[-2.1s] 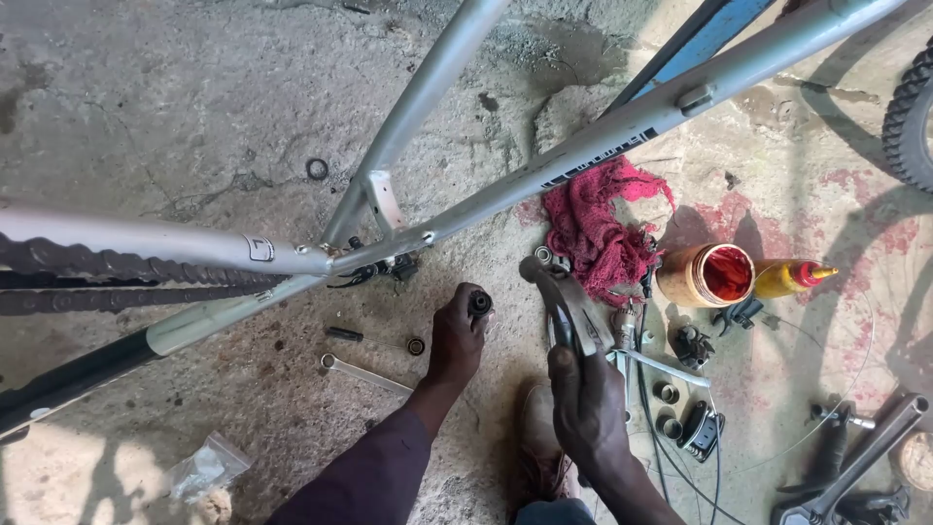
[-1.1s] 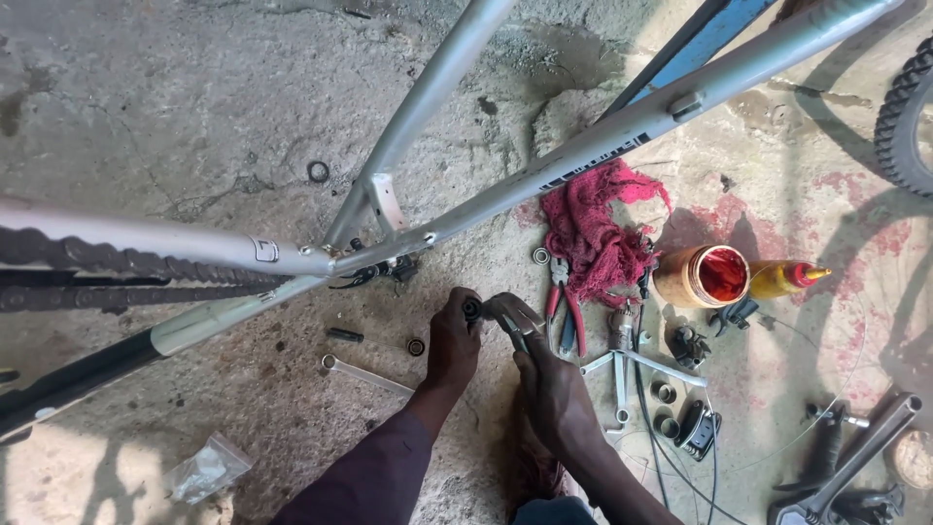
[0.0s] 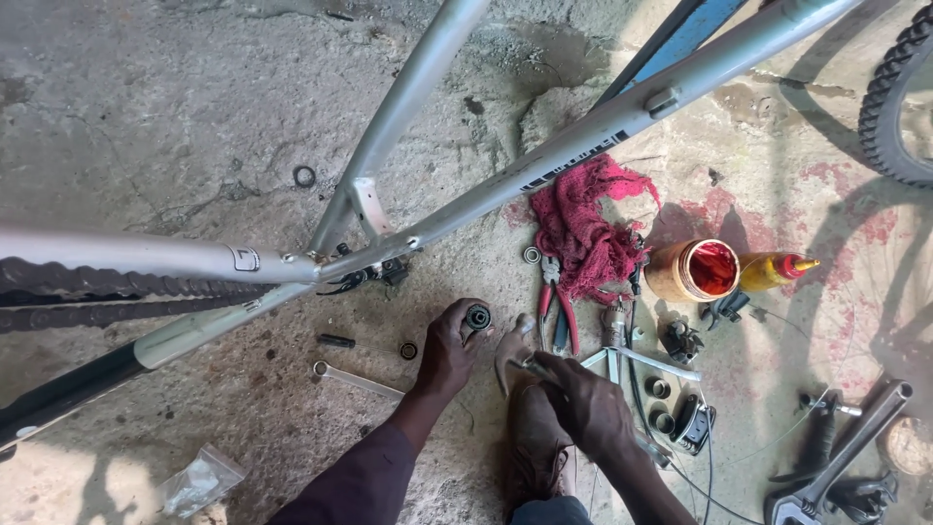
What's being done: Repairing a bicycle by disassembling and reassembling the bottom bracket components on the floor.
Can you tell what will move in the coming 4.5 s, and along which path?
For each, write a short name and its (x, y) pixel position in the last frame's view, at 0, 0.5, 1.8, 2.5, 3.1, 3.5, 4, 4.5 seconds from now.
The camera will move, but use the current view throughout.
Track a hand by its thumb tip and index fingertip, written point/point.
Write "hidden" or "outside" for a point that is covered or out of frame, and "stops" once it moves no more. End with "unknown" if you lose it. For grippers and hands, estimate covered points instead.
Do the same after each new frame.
claw hammer: (545, 373) (606, 297) (615, 302) (615, 302) (615, 302) (606, 288) (563, 317) (553, 336)
bottom bracket spindle with bearings: (477, 316) (479, 322) (493, 308) (497, 313) hidden hidden hidden hidden
L-shaped socket wrench: (614, 347) hidden (543, 310) (525, 318) (514, 364) (501, 376) (484, 367) (488, 374)
left hand: (483, 339)/(483, 307) (496, 330)/(489, 310) (503, 321)/(503, 298) (505, 329)/(508, 306) (493, 311)/(509, 307) (512, 297)/(501, 318) (502, 288)/(489, 313) (506, 302)/(499, 313)
right hand: (546, 380)/(535, 356) (603, 316)/(610, 299) (542, 328)/(544, 297) (512, 331)/(519, 307) (479, 318)/(498, 313) (602, 308)/(616, 286) (560, 350)/(555, 339) (542, 359)/(522, 307)

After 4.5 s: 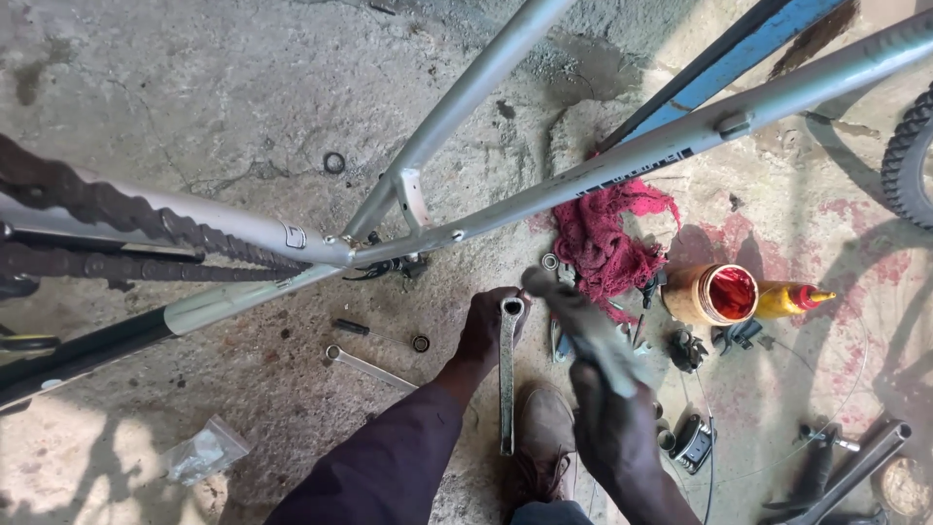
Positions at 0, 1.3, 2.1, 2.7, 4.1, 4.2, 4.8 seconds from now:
claw hammer: (595, 338) (579, 334) (551, 336) (551, 364) (549, 345) (545, 342) (561, 355)
L-shaped socket wrench: (507, 373) (506, 373) (500, 384) (484, 363) (502, 388) (501, 395) (503, 380)
left hand: (526, 304)/(518, 314) (525, 319)/(518, 324) (517, 306)/(523, 319) (507, 291)/(494, 314) (520, 319)/(523, 327) (535, 305)/(557, 346) (530, 309)/(526, 321)
right hand: (573, 361)/(556, 308) (582, 363)/(566, 324) (558, 372)/(550, 368) (556, 388)/(557, 361) (556, 373)/(553, 348) (559, 372)/(546, 361) (568, 389)/(574, 408)

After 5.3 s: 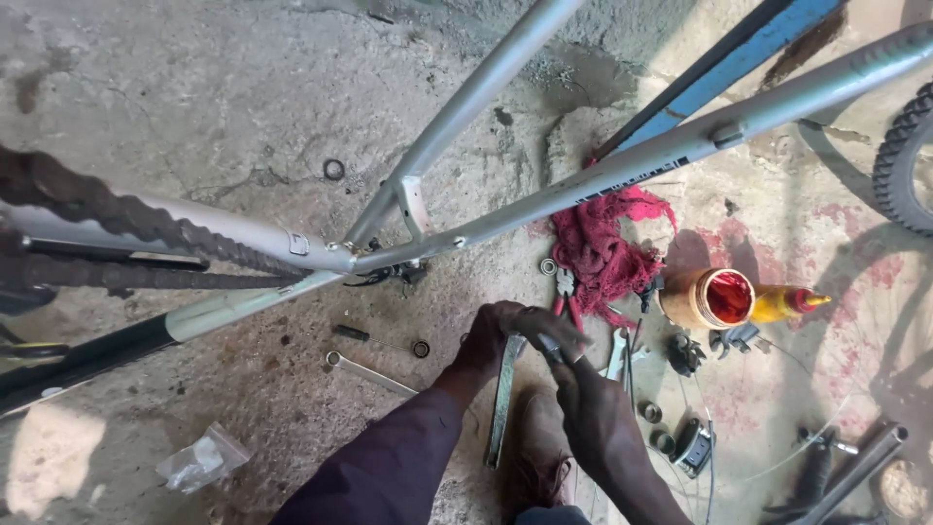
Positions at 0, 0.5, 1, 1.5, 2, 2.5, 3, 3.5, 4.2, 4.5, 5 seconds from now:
claw hammer: (551, 347) (560, 344) (585, 357) (552, 353) (594, 322) hidden hidden hidden hidden hidden hidden
bottom bracket spindle with bearings: hidden hidden hidden hidden hidden (200, 521) outside hidden hidden hidden hidden
L-shaped socket wrench: (503, 395) (507, 400) (502, 390) (502, 400) (485, 458) outside outside stops
left hand: (516, 315)/(522, 333) (523, 312)/(557, 343) (530, 331)/(538, 324) (524, 325)/(533, 326) (510, 358)/(491, 374) (182, 490)/(175, 452) outside unknown
right hand: (562, 381)/(557, 362) (572, 376)/(560, 362) (590, 386)/(573, 399) (559, 389)/(555, 381) (560, 351)/(567, 322) outside/(268, 435) (472, 360)/(488, 322) unknown

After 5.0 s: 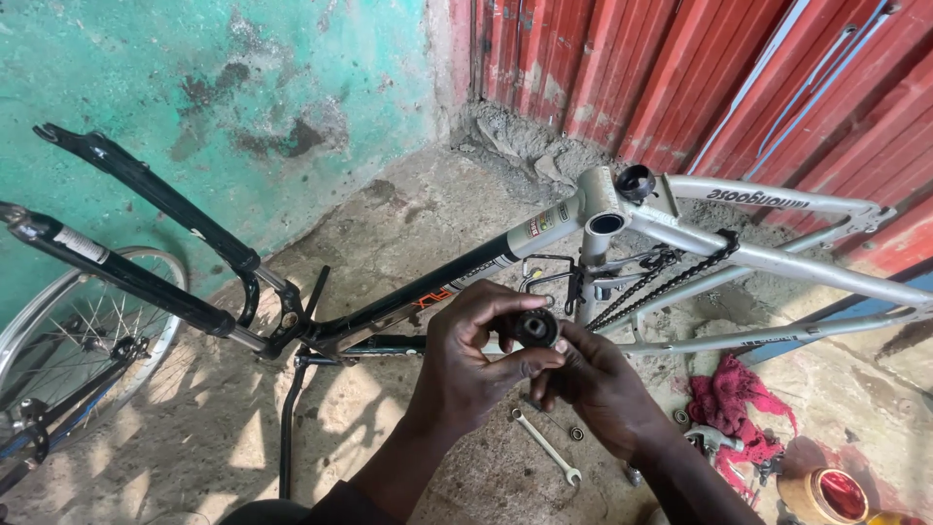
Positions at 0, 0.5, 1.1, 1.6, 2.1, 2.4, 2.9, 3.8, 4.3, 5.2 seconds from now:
bottom bracket spindle with bearings: (536, 328) (529, 321) (545, 334) (575, 351) (578, 358) (523, 297) (533, 299) (531, 304) (532, 306) (513, 315)
left hand: (559, 360)/(545, 305) (556, 357)/(526, 307) (571, 369)/(543, 308) (596, 379)/(578, 324) (590, 381)/(585, 332) (543, 323)/(524, 272) (509, 311)/(508, 272) (507, 314)/(504, 276) (508, 320)/(505, 280) (503, 292)/(514, 290)
right hand: (546, 360)/(523, 334) (532, 362)/(515, 376) (531, 358)/(508, 345) (531, 343)/(508, 313) (527, 343)/(505, 291) (562, 311)/(552, 292) (593, 301)/(580, 322) (576, 330)/(581, 291) (572, 330)/(580, 294) (550, 352)/(534, 348)

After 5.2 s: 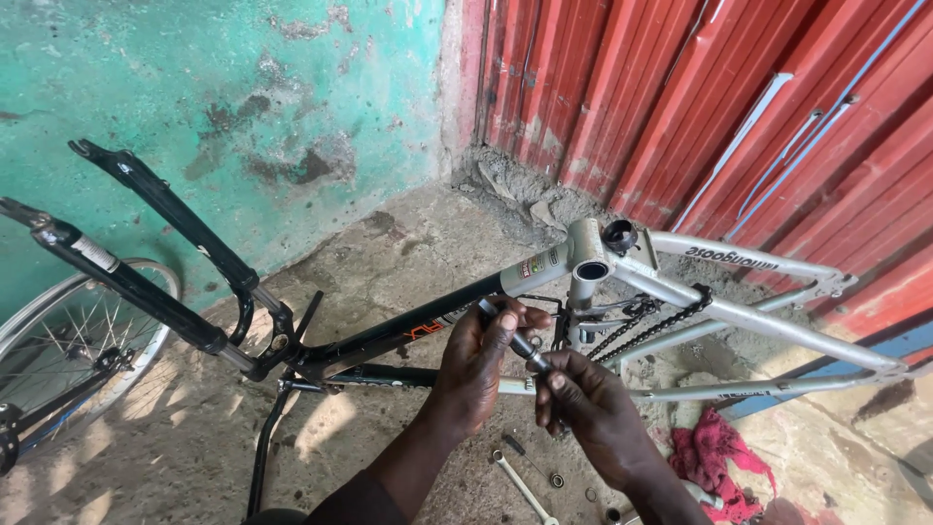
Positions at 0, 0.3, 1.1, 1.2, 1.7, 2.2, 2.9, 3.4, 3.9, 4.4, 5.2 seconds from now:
bottom bracket spindle with bearings: (518, 341) (516, 342) (538, 340) (538, 341) (536, 350) (546, 361) (543, 367) (542, 371) (544, 361) (535, 357) (527, 354)
left hand: (512, 318)/(522, 317) (505, 319)/(519, 318) (534, 346)/(542, 317) (540, 352)/(549, 316) (548, 378)/(543, 336) (523, 371)/(530, 338) (512, 375)/(525, 348) (515, 372)/(530, 346) (538, 373)/(528, 335) (542, 374)/(533, 355) (532, 363)/(517, 347)
right hand: (550, 380)/(535, 376) (549, 378)/(534, 373) (595, 347)/(555, 387) (598, 346)/(563, 395) (567, 379)/(562, 338) (553, 379)/(549, 357) (540, 412)/(558, 346) (544, 399)/(548, 357) (557, 389)/(546, 348) (559, 393)/(544, 353) (621, 364)/(595, 350)

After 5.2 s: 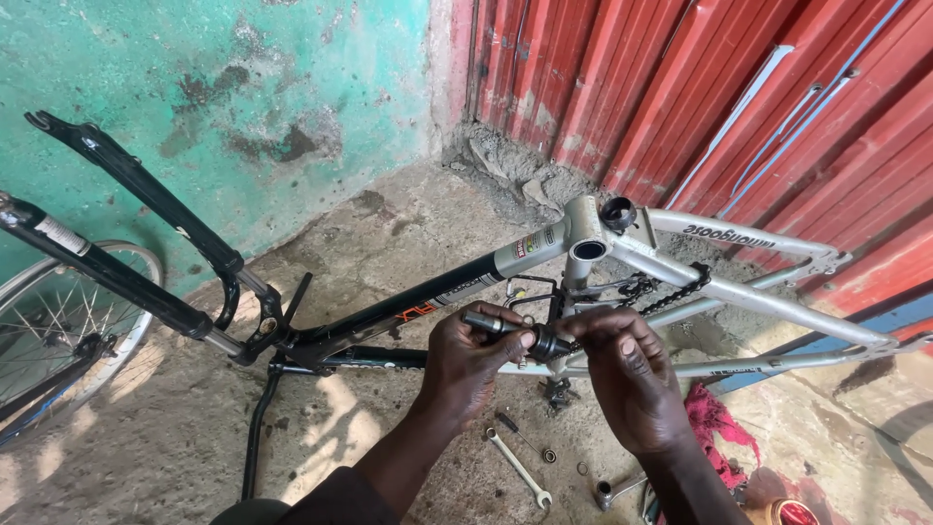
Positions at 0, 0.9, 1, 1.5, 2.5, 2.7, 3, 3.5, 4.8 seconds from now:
bottom bracket spindle with bearings: (522, 335) (524, 331) (526, 333) (529, 337) (557, 374) (547, 407) (532, 458) (533, 482) (622, 449)
L-shaped socket wrench: (621, 487) (621, 487) (621, 487) (621, 487) (621, 487) (621, 487) (621, 487) (649, 455) (646, 488)
left hand: (526, 344)/(511, 329) (526, 343)/(515, 327) (527, 343)/(515, 328) (531, 345)/(522, 332) (571, 421)/(567, 403) (565, 433)/(554, 431) (544, 477)/(533, 472) (546, 496)/(544, 490) (624, 464)/(634, 447)
right hand: (619, 347)/(593, 332) (589, 345)/(567, 328) (634, 329)/(601, 326) (548, 373)/(548, 331) (543, 393)/(557, 345) (648, 386)/(651, 349) (811, 363)/(797, 365) (617, 476)/(616, 479) (638, 453)/(622, 470)

